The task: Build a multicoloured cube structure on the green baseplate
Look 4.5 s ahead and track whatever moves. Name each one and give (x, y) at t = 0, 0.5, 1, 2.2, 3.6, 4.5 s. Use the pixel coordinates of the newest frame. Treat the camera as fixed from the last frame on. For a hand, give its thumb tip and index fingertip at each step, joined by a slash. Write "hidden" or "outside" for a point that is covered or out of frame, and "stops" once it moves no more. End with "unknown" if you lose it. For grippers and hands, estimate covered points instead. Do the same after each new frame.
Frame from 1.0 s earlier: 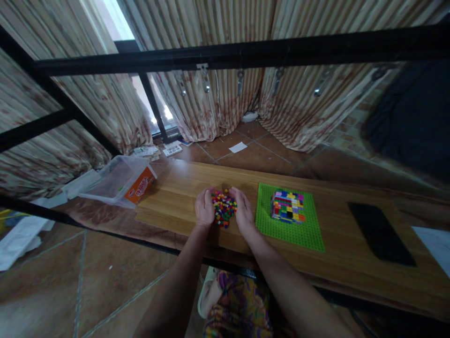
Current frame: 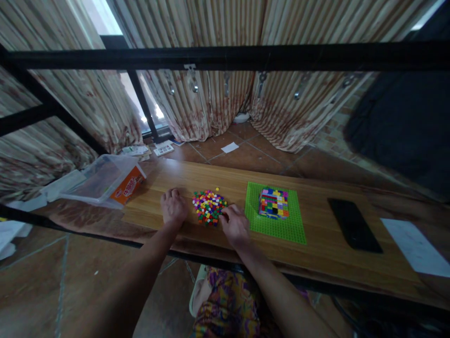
small yellow brick: (221, 215) (235, 216) (292, 197) (285, 195) hidden hidden
right hand: (222, 215)/(219, 215) (237, 216)/(234, 219) (294, 196)/(292, 198) (286, 196)/(285, 198) (214, 225)/(216, 223) (224, 224)/(217, 223)

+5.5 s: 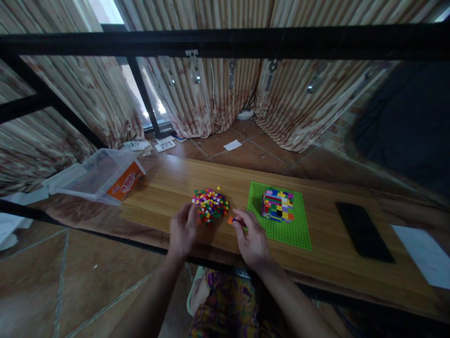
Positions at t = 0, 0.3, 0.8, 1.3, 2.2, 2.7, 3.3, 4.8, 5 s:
small purple brick: (236, 219) (234, 224) (241, 233) (292, 207) (290, 197) (290, 195) (289, 194) hidden hidden
small orange brick: (231, 220) (233, 225) (237, 236) hidden hidden hidden hidden (304, 207) (294, 199)
left hand: (196, 207)/(200, 212) (238, 222)/(236, 233) (243, 229)/(237, 240) (225, 221)/(226, 221) (225, 223)/(224, 217) (226, 223)/(224, 217) (225, 223)/(224, 217) (228, 235)/(230, 231) (228, 233)/(229, 230)
right hand: (238, 223)/(231, 212) (239, 231)/(233, 217) (242, 233)/(238, 235) (293, 210)/(292, 208) (292, 199)/(288, 200) (290, 194)/(291, 191) (289, 194)/(287, 195) (305, 210)/(301, 209) (300, 201)/(293, 202)

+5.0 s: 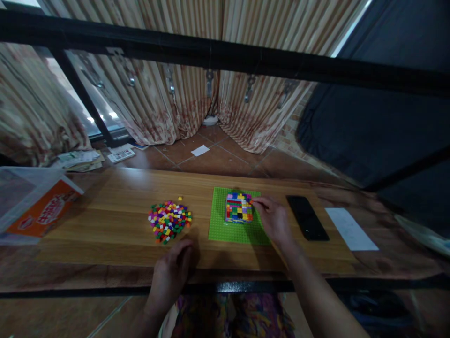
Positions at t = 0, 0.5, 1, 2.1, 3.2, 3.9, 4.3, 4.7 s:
small red-orange brick: hidden hidden hidden (188, 243) (239, 215) (246, 199) stops
left hand: (189, 249)/(192, 244) (189, 248)/(192, 243) (189, 248)/(192, 244) (127, 228)/(126, 222) (135, 216)/(134, 213) stops
right hand: (255, 202)/(250, 203) (252, 203)/(247, 205) (253, 204)/(247, 205) (241, 221)/(256, 205) (237, 221)/(235, 218) (247, 201)/(244, 204) (248, 199)/(246, 202) (246, 203)/(243, 205)

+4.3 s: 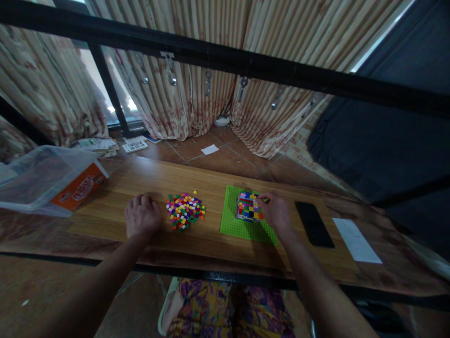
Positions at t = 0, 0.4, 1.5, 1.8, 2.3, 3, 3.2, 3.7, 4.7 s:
small red brick: hidden hidden hidden hidden (202, 219) (255, 206) (259, 200) (256, 200) hidden
right hand: (260, 199)/(257, 202) (258, 202)/(254, 204) (227, 253)/(218, 248) (215, 240)/(208, 237) (202, 219)/(200, 221) (257, 210)/(252, 207) (262, 202)/(257, 202) (259, 200)/(255, 202) (254, 220)/(248, 214)

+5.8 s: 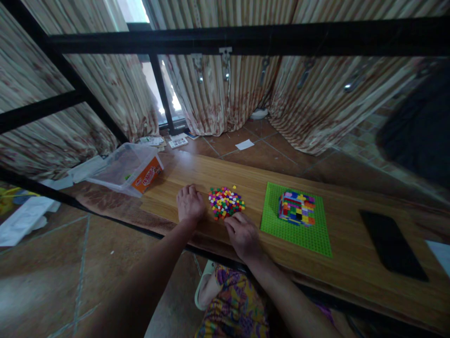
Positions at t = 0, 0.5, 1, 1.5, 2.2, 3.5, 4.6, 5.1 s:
small white brick: hidden hidden (240, 217) (245, 218) (236, 211) (302, 198) (303, 198) hidden
right hand: (225, 222)/(223, 226) (247, 219)/(243, 221) (242, 218)/(239, 221) (248, 220)/(242, 220) (238, 215)/(232, 212) (305, 198)/(297, 201) (308, 203)/(296, 200) (269, 232)/(260, 227)

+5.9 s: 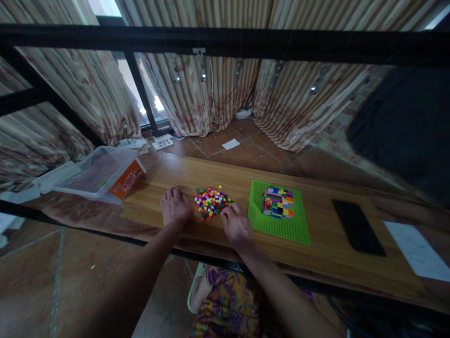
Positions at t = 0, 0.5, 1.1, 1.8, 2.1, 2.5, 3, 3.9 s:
small white brick: (223, 215) (223, 219) (273, 202) (283, 195) (282, 195) (283, 196) hidden hidden
right hand: (223, 214)/(221, 218) (224, 220)/(221, 221) (277, 203)/(270, 201) (287, 197)/(278, 199) (287, 197)/(280, 198) (286, 199)/(279, 200) (299, 204)/(306, 194) (256, 210)/(289, 199)

